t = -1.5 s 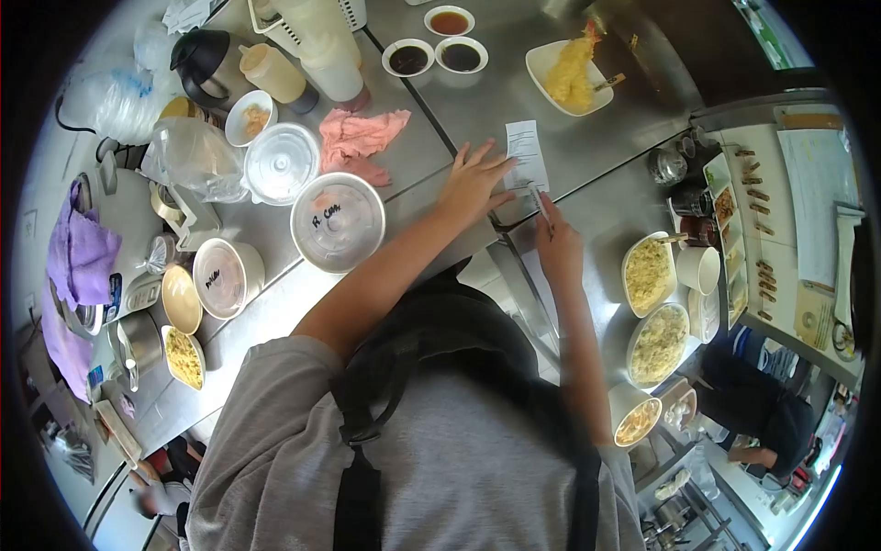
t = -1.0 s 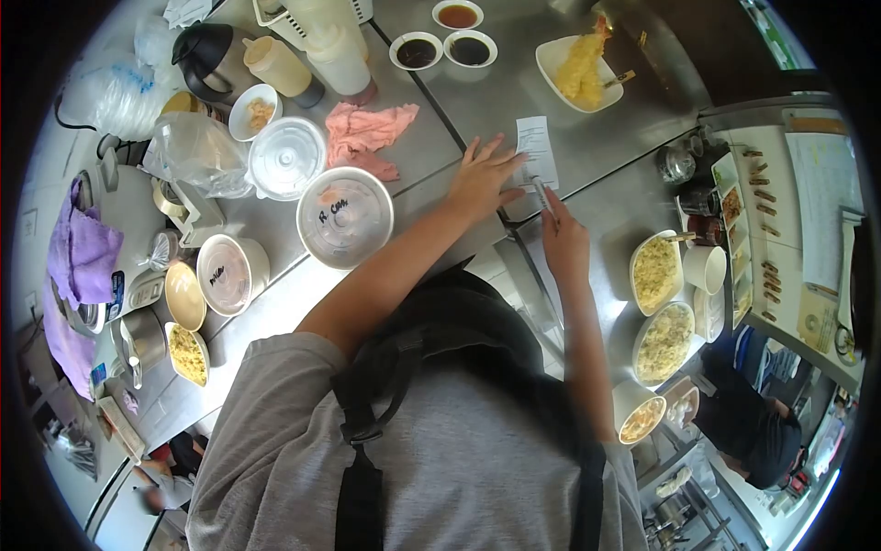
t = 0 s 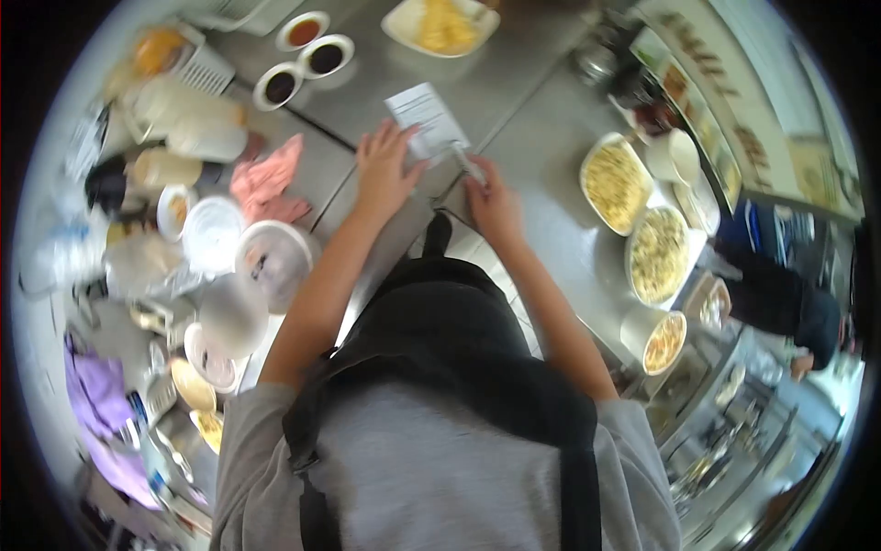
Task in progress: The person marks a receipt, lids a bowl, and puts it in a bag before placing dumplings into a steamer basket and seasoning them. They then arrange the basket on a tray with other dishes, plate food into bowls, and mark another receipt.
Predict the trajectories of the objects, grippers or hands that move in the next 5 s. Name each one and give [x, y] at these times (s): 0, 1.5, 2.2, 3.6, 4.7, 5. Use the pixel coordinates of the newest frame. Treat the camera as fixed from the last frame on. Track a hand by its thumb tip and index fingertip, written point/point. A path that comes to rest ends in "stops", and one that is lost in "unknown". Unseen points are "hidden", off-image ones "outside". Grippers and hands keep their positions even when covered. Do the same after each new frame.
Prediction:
slim white pen: [468, 164] [480, 154] [399, 136] hidden hidden hidden
paper takeout bowl of noodle soup: [658, 340] hidden hidden [658, 340] [561, 252] [516, 182]
right hand: [469, 181]/[473, 159] [476, 171]/[483, 157] [406, 176]/[391, 165] [675, 374]/[667, 358] [616, 239]/[587, 247] [584, 167]/[562, 179]

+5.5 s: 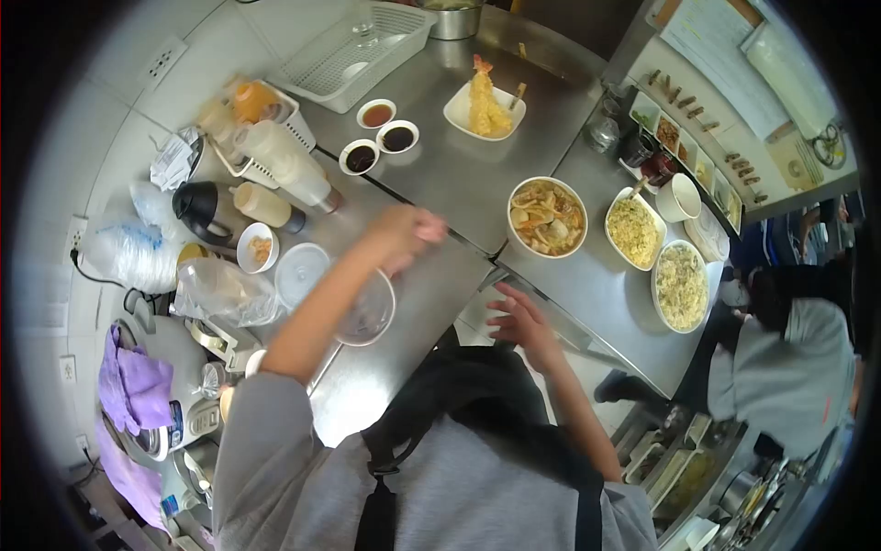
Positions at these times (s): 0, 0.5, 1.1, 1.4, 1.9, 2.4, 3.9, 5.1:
pink cleaning cloth: [424, 231] [579, 288] [544, 163] [571, 191] [546, 265] [491, 301] [440, 266] [440, 266]
clear round plastic lid: [301, 273] [301, 273] [301, 273] [301, 273] [301, 273] [301, 273] [295, 293] [608, 133]
left hand: [430, 240]/[434, 234] [505, 209]/[509, 203] [534, 177]/[521, 174] [513, 177]/[501, 179] [514, 245]/[507, 242] [475, 333]/[471, 329] [275, 338]/[276, 330] unknown
right hand: [512, 299]/[499, 291] [612, 245]/[592, 248] [545, 165]/[539, 165] [572, 183]/[565, 184] [574, 252]/[551, 238] [483, 322]/[467, 312] [291, 350]/[290, 280] [640, 129]/[641, 111]

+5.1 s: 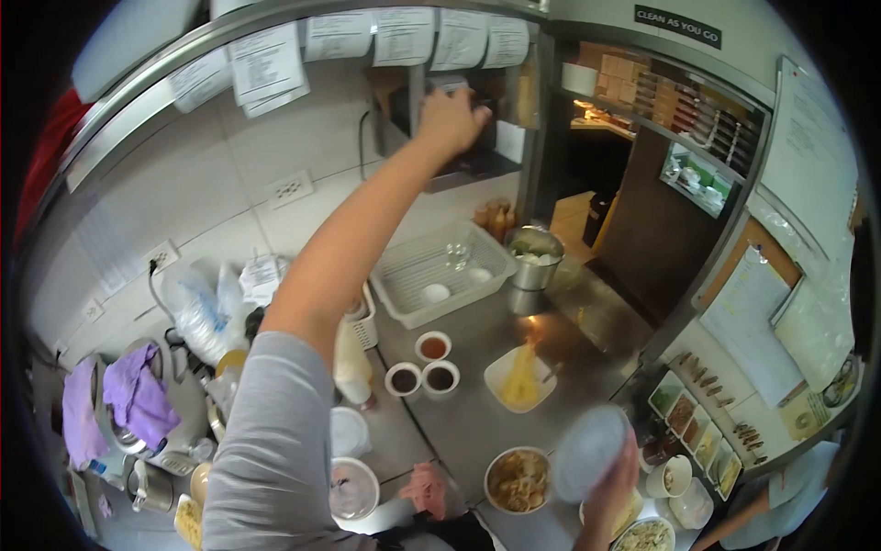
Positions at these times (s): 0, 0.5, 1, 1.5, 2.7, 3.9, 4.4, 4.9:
clear round plastic lid: [589, 452] [602, 493] [504, 521] [587, 523] [513, 472] [518, 479] stops
small white paper slip: [449, 87] [343, 224] [257, 253] hidden hidden hidden hidden hidden
left hand: [488, 112]/[465, 92] [357, 250]/[351, 217] [250, 247]/[244, 238] [274, 263]/[257, 242] [526, 446]/[521, 437] [488, 488]/[499, 482] [487, 503]/[495, 496] [489, 505]/[496, 499]
right hand: [619, 451]/[631, 431] [624, 479]/[628, 471] [543, 513]/[551, 498] [587, 536]/[580, 531] [550, 472]/[550, 472] [530, 511]/[515, 493] [515, 514]/[509, 498] [512, 511]/[507, 505]

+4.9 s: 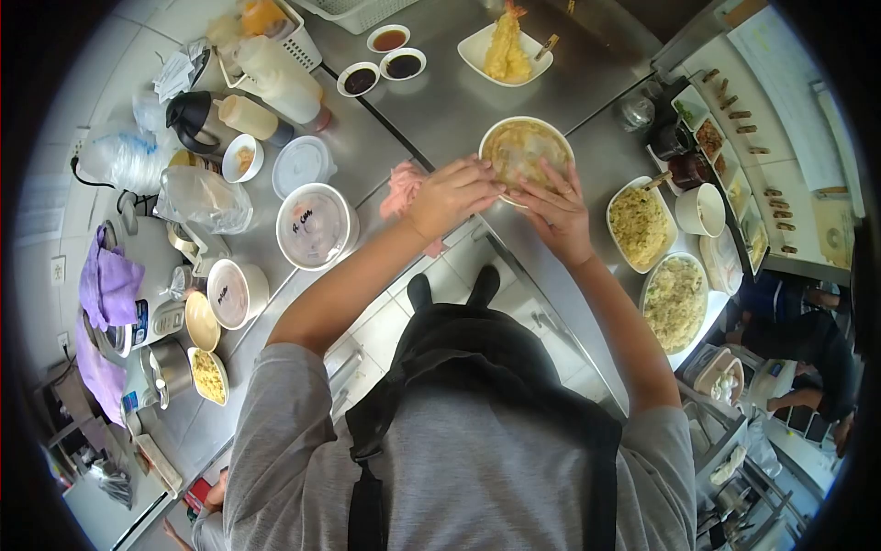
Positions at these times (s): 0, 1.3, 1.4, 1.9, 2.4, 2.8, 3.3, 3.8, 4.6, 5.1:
paper takeout bowl of noodle soup: [526, 161] [523, 158] [512, 151] [474, 147] [474, 147] [474, 147] [474, 147] [474, 147] [473, 152] [471, 145]
pink cleaning cloth: [406, 193] [539, 111] [554, 124] [461, 241] [425, 223] [398, 210] stops
clear round plastic lid: [526, 160] [523, 156] [513, 148] [471, 142] [471, 142] [471, 142] [471, 142] [471, 142] [473, 150] [470, 142]
left hand: [493, 200]/[500, 188] [518, 113]/[507, 111] [491, 111]/[482, 114] [444, 250]/[441, 245] [192, 283]/[196, 280] [197, 269]/[201, 272] [175, 260]/[199, 257] [199, 260]/[201, 269] [427, 132]/[408, 130] [408, 128]/[438, 132]
right hand: [525, 209]/[516, 196] [531, 100]/[519, 103] [541, 103]/[522, 103] [452, 234]/[436, 219] [206, 249]/[203, 236] [184, 258]/[195, 254] [188, 294]/[193, 286] [210, 311]/[223, 308] [520, 143]/[518, 150] [536, 141]/[524, 130]

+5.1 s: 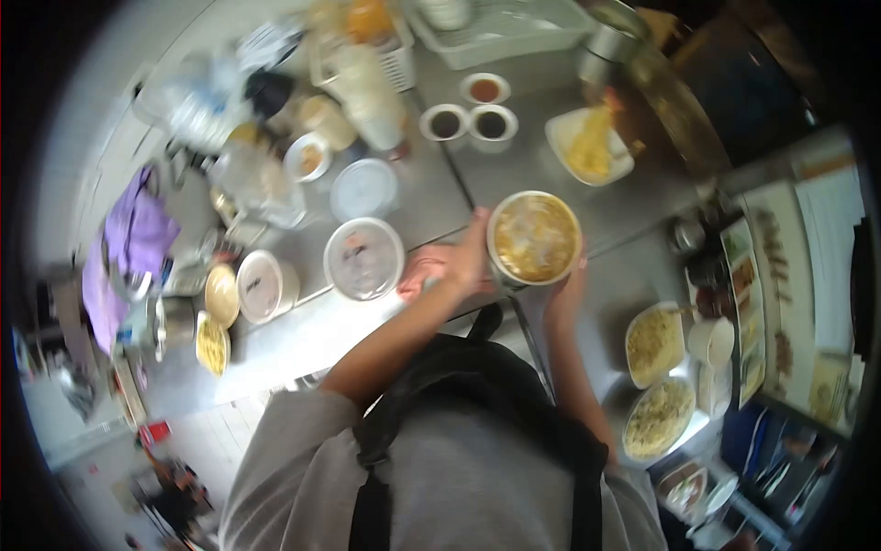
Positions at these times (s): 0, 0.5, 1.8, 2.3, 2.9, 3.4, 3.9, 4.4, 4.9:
white Infinity marker: [207, 175] [207, 175] [207, 175] hidden hidden hidden hidden [194, 159] [315, 310]
left hand: [483, 207]/[508, 214] [218, 246]/[237, 251] [214, 228]/[223, 233] [563, 171]/[566, 150] [541, 193]/[539, 187] [463, 191]/[467, 186] [212, 162]/[208, 163] [206, 152]/[201, 152] [321, 332]/[310, 292]
right hand: [592, 256]/[585, 236] [253, 239]/[256, 224] [246, 341]/[257, 315] [506, 314]/[501, 319] [519, 284]/[528, 283] [508, 294]/[506, 295] [404, 270]/[406, 260] [338, 273]/[336, 264] [300, 289]/[297, 278]

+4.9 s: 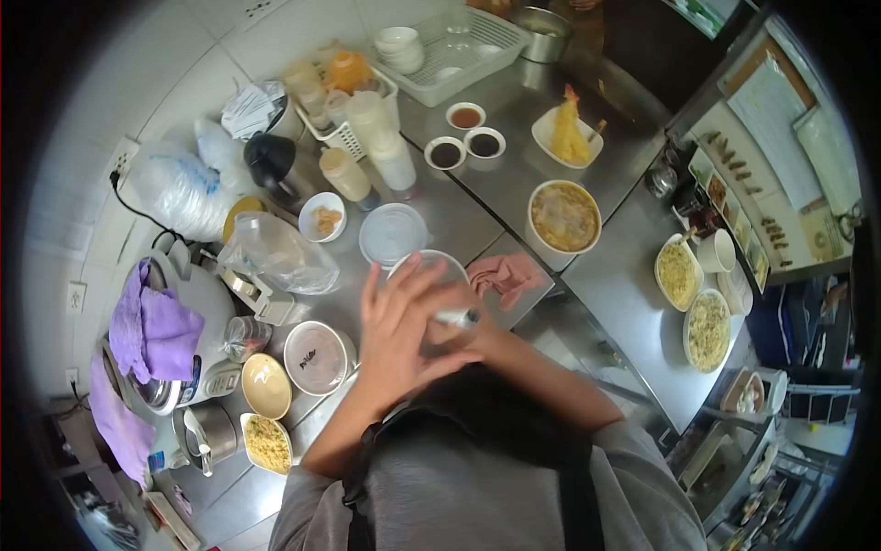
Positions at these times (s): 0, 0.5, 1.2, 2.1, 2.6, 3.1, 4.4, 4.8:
paper takeout bowl of noodle soup: [563, 218] [563, 218] [560, 216] [564, 216] [565, 215] [571, 213] [514, 226] [514, 226]
clear round plastic lid: [564, 216] [564, 216] [562, 214] [565, 214] [567, 213] [572, 211] [515, 224] [515, 224]
white Infinity marker: [452, 318] [642, 206] [594, 186] [611, 192] [605, 192] [628, 188] [199, 261] hidden
black marker cap: hidden [554, 281] [561, 229] [560, 229] [559, 228] [551, 222] hidden hidden
left hand: [466, 337]/[450, 297] [559, 297]/[554, 283] [569, 247]/[550, 226] [568, 246]/[546, 226] [566, 245]/[548, 223] [557, 233]/[544, 217] [106, 319]/[104, 317] [78, 127]/[79, 114]
right hand: [418, 310]/[408, 302] [626, 193]/[620, 197] [561, 184]/[574, 195] [576, 188]/[592, 199] [571, 191]/[586, 199] [587, 172]/[599, 186] [209, 268]/[211, 252] [256, 228]/[250, 186]

